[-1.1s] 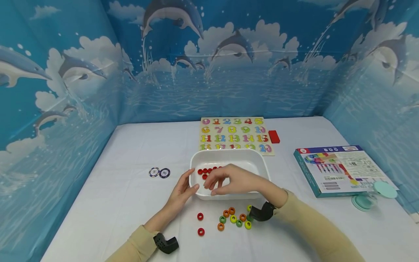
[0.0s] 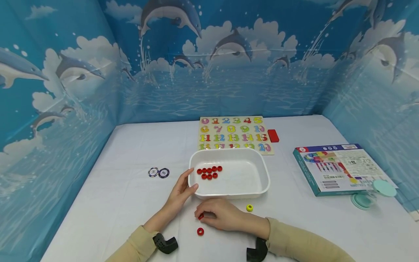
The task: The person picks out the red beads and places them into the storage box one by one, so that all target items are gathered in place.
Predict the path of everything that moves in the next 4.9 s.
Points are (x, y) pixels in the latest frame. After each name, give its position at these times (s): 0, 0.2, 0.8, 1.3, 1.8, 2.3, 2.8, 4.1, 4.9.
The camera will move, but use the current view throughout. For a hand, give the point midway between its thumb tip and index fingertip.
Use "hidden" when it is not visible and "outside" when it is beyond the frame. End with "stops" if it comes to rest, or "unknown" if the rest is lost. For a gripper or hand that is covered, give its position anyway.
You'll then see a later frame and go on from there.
red bead: (201, 216) (202, 218) (210, 166) (217, 168) (219, 173) stops
red bead: (200, 231) (200, 231) (200, 231) (200, 231) (200, 231) (200, 231) (200, 231) (209, 190) (225, 169)
right hand: (204, 219) (205, 221) (215, 167) (223, 166) (223, 173) (220, 166) (211, 221) (213, 193) (229, 169)

